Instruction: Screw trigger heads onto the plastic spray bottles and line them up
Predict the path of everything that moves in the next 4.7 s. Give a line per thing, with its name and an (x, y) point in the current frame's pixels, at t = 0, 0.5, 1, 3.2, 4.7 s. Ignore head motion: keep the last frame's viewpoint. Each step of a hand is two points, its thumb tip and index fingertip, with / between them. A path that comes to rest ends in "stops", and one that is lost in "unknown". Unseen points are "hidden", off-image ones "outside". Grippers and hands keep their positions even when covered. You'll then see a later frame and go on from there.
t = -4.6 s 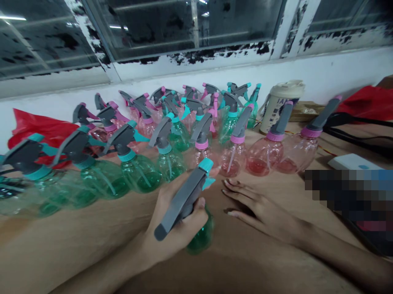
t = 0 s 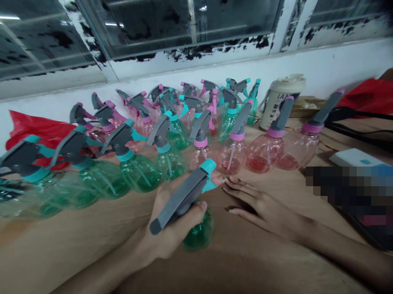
green spray bottle with grey and teal trigger: (193, 214) (194, 213) hidden outside outside
green spray bottle with grey and teal trigger: (12, 200) (12, 200) (12, 200) (12, 200) (123, 242)
left hand: (205, 203)/(215, 194) (204, 197)/(215, 178) unknown
right hand: (234, 212)/(224, 189) (234, 213)/(223, 189) (235, 212)/(225, 189) (104, 270)/(104, 259) outside/(118, 216)

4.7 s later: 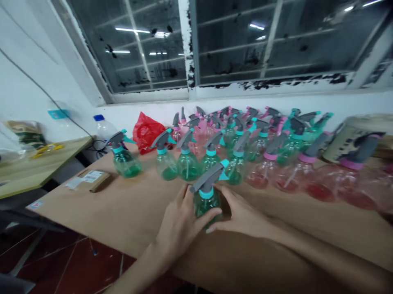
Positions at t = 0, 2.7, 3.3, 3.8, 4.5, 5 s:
green spray bottle with grey and teal trigger: (208, 201) (265, 197) stops
left hand: (217, 210)/(201, 191) (275, 188)/(278, 186) (279, 193)/(292, 176) (280, 193)/(289, 186) (283, 191)/(286, 187) (287, 189)/(286, 185)
right hand: (210, 231)/(208, 183) (277, 237)/(263, 198) (276, 236)/(262, 200) (275, 236)/(262, 201) (275, 232)/(263, 199) (275, 233)/(262, 200)

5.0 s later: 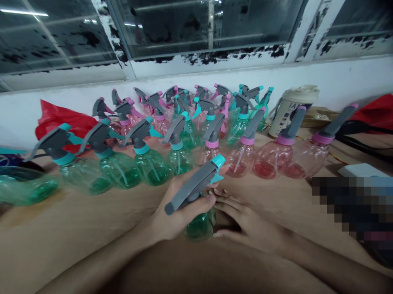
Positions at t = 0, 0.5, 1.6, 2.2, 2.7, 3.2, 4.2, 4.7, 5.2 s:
left hand: (216, 196)/(216, 189) (219, 191)/(220, 183) (207, 193)/(204, 191) (205, 195)/(209, 190) (206, 195)/(207, 192) (207, 196)/(213, 182) (206, 198)/(223, 195) (222, 202)/(225, 169) (217, 213)/(213, 168)
right hand: (218, 238)/(209, 200) (218, 238)/(210, 204) (219, 238)/(208, 201) (218, 238)/(208, 199) (218, 237)/(209, 200) (219, 238)/(209, 198) (219, 238)/(209, 200) (219, 238)/(209, 203) (218, 248)/(208, 202)

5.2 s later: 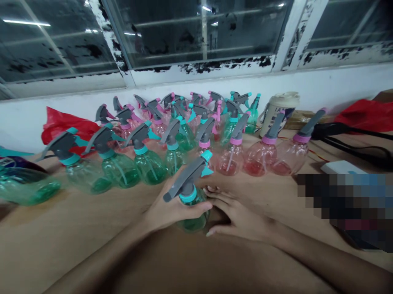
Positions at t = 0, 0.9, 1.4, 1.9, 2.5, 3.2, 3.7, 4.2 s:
green spray bottle with grey and teal trigger: (192, 203) (150, 232) (37, 254) (31, 205) (49, 188) (43, 180) stops
green spray bottle with grey and teal trigger: (81, 170) (81, 170) (81, 170) (81, 170) (81, 170) (81, 170) (73, 193) (114, 235)
left hand: (207, 204)/(204, 165) (150, 236)/(153, 215) (23, 255)/(33, 234) (20, 201)/(19, 197) (40, 181)/(36, 175) (68, 184)/(59, 172) (77, 193)/(64, 187) (119, 247)/(103, 232)
right hand: (211, 238)/(202, 198) (215, 257)/(201, 202) (151, 244)/(153, 211) (126, 239)/(126, 221) (137, 240)/(133, 223) (180, 254)/(163, 232) (163, 256)/(156, 230) (154, 264)/(155, 213)

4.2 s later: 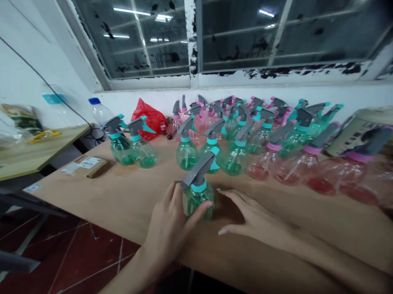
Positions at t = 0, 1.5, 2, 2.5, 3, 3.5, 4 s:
green spray bottle with grey and teal trigger: (199, 194) (266, 189) stops
left hand: (207, 204)/(191, 190) (279, 175)/(288, 174) (285, 176)/(289, 179) (283, 174)/(295, 173) (286, 180)/(293, 170) (287, 183)/(298, 167) (276, 183)/(289, 174)
right hand: (222, 230)/(219, 191) (275, 213)/(266, 190) stops

